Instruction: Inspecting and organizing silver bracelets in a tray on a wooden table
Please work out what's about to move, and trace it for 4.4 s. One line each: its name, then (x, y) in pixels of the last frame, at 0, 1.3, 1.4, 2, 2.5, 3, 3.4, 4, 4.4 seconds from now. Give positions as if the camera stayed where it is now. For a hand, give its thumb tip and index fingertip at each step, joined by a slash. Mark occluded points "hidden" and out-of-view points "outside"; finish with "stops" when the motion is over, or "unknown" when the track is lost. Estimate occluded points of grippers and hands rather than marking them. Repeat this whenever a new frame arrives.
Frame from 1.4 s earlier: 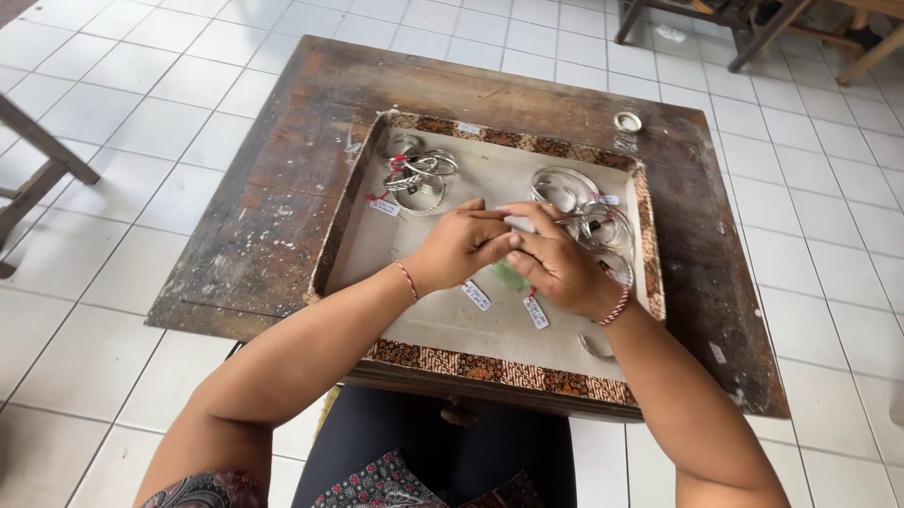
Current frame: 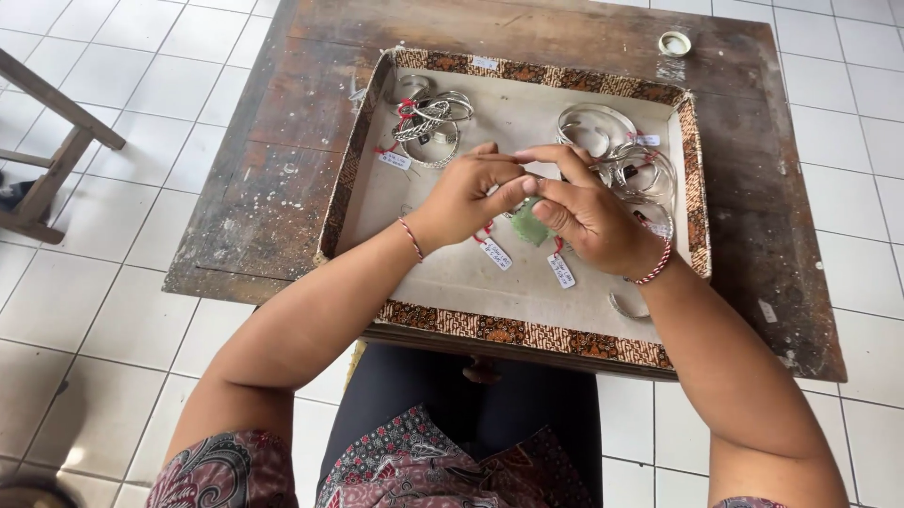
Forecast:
green polishing cloth: (530, 223) (543, 222) (536, 227) (536, 226) (538, 230) (539, 229) (542, 208) (542, 198) (546, 173)
left hand: (536, 183)/(510, 208) (516, 167)/(489, 198) (525, 175)/(495, 206) (524, 174)/(502, 202) (532, 184)/(502, 208) (530, 184)/(512, 199) (510, 156)/(496, 189) (500, 139)/(516, 161) (515, 156)/(521, 163)
right hand: (534, 204)/(532, 212) (545, 198)/(549, 213) (538, 206)/(540, 216) (538, 203)/(542, 222) (531, 206)/(540, 210) (531, 202)/(533, 207) (551, 186)/(551, 201) (559, 180)/(556, 192) (555, 181)/(554, 171)

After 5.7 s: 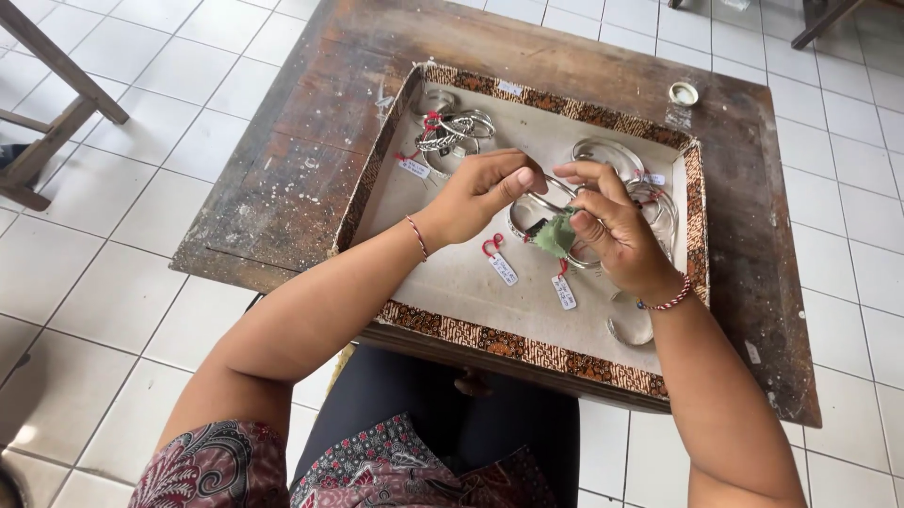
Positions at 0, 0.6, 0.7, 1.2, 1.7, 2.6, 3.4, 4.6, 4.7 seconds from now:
green polishing cloth: (557, 236) (553, 223) (558, 222) (537, 221) (540, 234) (541, 234) (529, 237) (533, 230) (544, 228)
smooth silver bangle: (554, 195) (541, 196) (546, 195) (532, 189) (529, 191) (535, 199) (527, 192) (539, 198) (540, 200)
left hand: (535, 173)/(536, 194) (529, 162)/(518, 198) (530, 166)/(522, 199) (546, 187)/(539, 166) (552, 191)/(542, 177) (528, 159)/(548, 163) (511, 141)/(530, 176) (548, 201)/(544, 195) (524, 154)/(547, 170)
right hand: (572, 214)/(573, 229) (572, 207)/(567, 222) (576, 206)/(573, 218) (547, 215)/(554, 218) (547, 221)/(547, 227) (556, 222)/(558, 230) (546, 229)/(546, 229) (547, 218)/(546, 226) (566, 216)/(561, 227)

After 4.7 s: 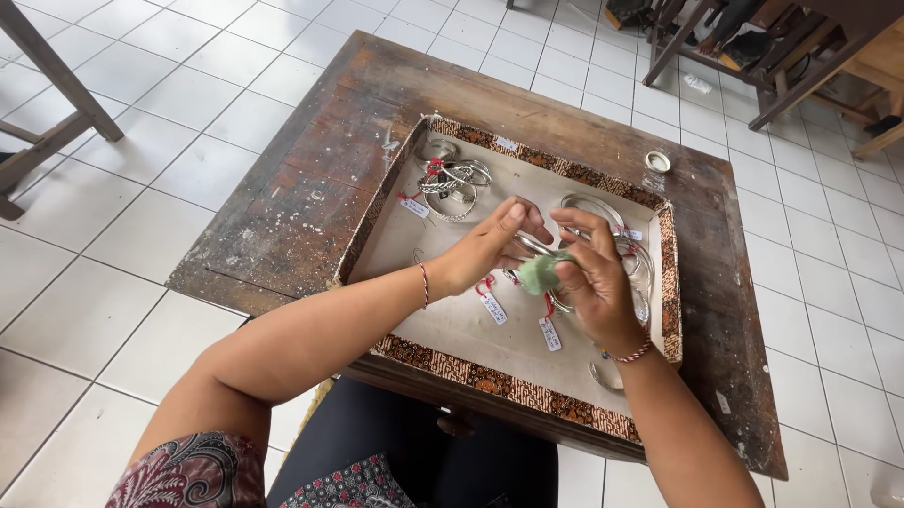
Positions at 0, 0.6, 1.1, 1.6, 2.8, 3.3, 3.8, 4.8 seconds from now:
green polishing cloth: (537, 274) (548, 274) (534, 282) (552, 274) (541, 279) (558, 276) (579, 266) (585, 263)
smooth silver bangle: (534, 248) (537, 250) (549, 260) (548, 251) (540, 251) (546, 244) (557, 250) (561, 251)
left hand: (521, 206)/(540, 221) (527, 210)/(548, 222) (548, 255)/(555, 259) (538, 233)/(550, 248) (544, 256)/(543, 250) (529, 239)/(533, 227) (536, 248)/(540, 242) (546, 268)/(544, 254)
right hand: (558, 264)/(552, 273) (569, 260)/(549, 262) (551, 270)/(545, 276) (570, 262)/(555, 270) (560, 259)/(549, 274) (582, 259)/(562, 275) (609, 243)/(571, 244) (611, 241)/(571, 252)

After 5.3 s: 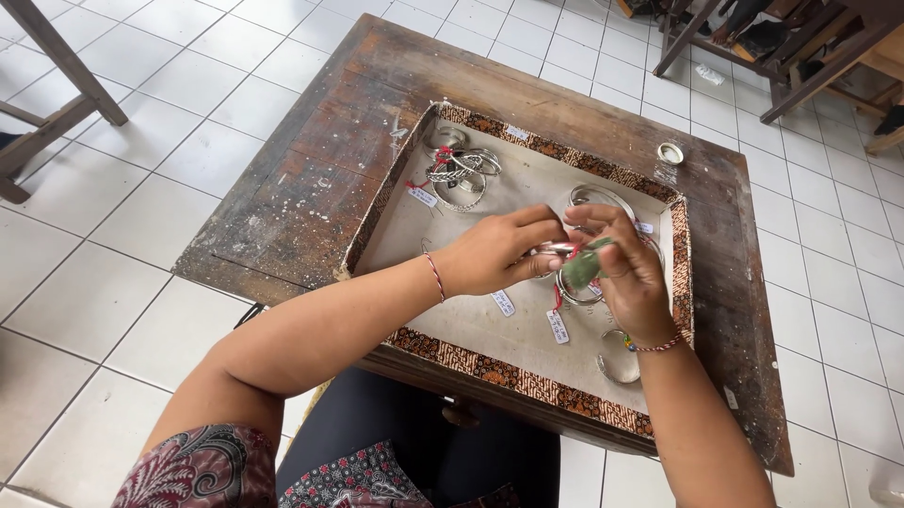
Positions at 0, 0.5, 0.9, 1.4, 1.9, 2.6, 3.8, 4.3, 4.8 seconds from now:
green polishing cloth: (582, 267) (556, 278) (561, 278) (593, 267) (565, 267) (550, 263) (549, 264) (538, 271) (537, 269)
smooth silver bangle: (561, 248) (554, 259) (554, 258) (573, 238) (563, 243) (547, 231) (546, 234) (536, 229) (539, 230)
left hand: (561, 263)/(562, 246) (543, 268)/(552, 251) (545, 264)/(543, 252) (544, 243)/(541, 247) (549, 247)/(551, 239) (555, 223)/(567, 186) (538, 205)/(546, 185) (523, 185)/(556, 195) (531, 192)/(550, 186)
right hand: (609, 249)/(574, 248) (562, 260)/(567, 278) (573, 257)/(572, 281) (621, 245)/(585, 259) (579, 249)/(579, 264) (566, 247)/(564, 256) (568, 247)/(567, 261) (553, 257)/(539, 242) (554, 259)/(551, 263)

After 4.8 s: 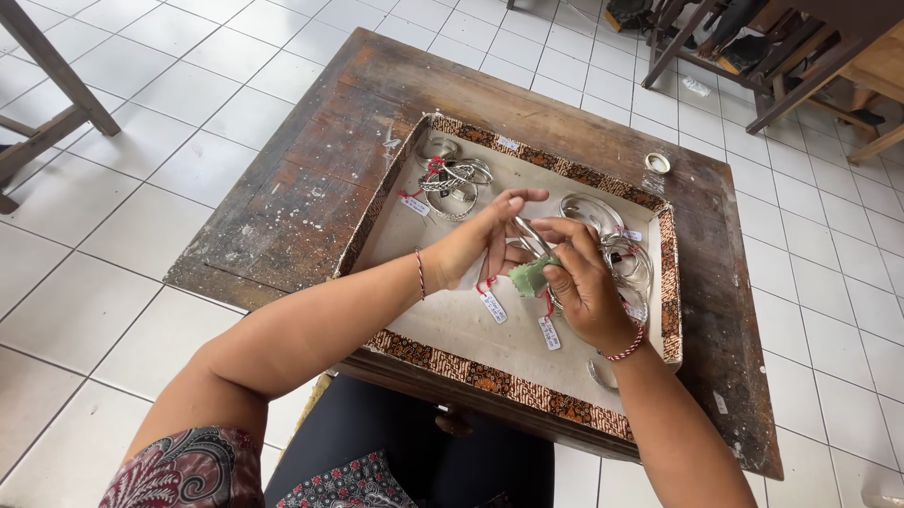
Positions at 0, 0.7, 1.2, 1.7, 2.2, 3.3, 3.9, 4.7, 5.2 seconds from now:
left hand: (522, 201)/(540, 195) (521, 203)/(541, 195) (519, 200)/(543, 198) (522, 204)/(541, 204) (537, 224)/(542, 208) (522, 209)/(540, 195) stops
right hand: (544, 266)/(542, 271) (545, 267)/(546, 273) (550, 266)/(544, 269) (548, 267)/(539, 265) (540, 271)/(540, 279) (545, 265)/(535, 283) (549, 270)/(530, 281) (541, 276)/(536, 286) (542, 279)/(545, 289)

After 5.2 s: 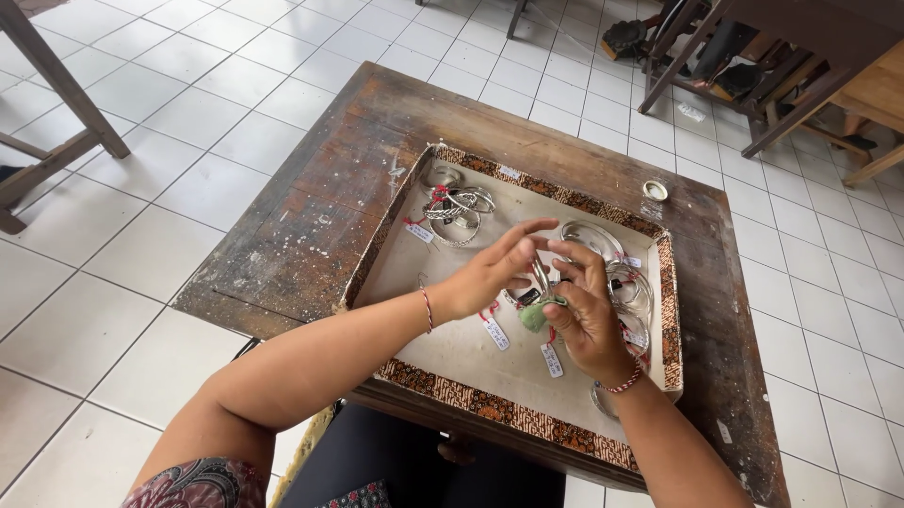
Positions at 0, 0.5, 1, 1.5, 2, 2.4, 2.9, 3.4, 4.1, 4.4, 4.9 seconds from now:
green polishing cloth: (534, 315) (535, 311) (533, 308) (535, 310) (538, 310) (539, 315) (543, 311) (538, 306) (541, 316) (567, 307) (554, 284)
left hand: (530, 240)/(549, 222) (545, 261)/(564, 230) (552, 281)/(550, 251) (555, 284)/(552, 253) (542, 261)/(550, 242) (524, 235)/(551, 247) (521, 235)/(541, 229) (548, 280)/(552, 246) (541, 259)/(553, 241) (532, 246)/(549, 240) (543, 259)/(551, 261)
right hand: (546, 306)/(549, 315) (544, 302)/(550, 311) (542, 300)/(547, 308) (544, 301)/(545, 309) (547, 301)/(548, 309) (547, 309)/(546, 313) (550, 308)/(551, 308) (541, 304)/(548, 307) (548, 306)/(550, 311) (589, 283)/(558, 267) (562, 268)/(555, 271)

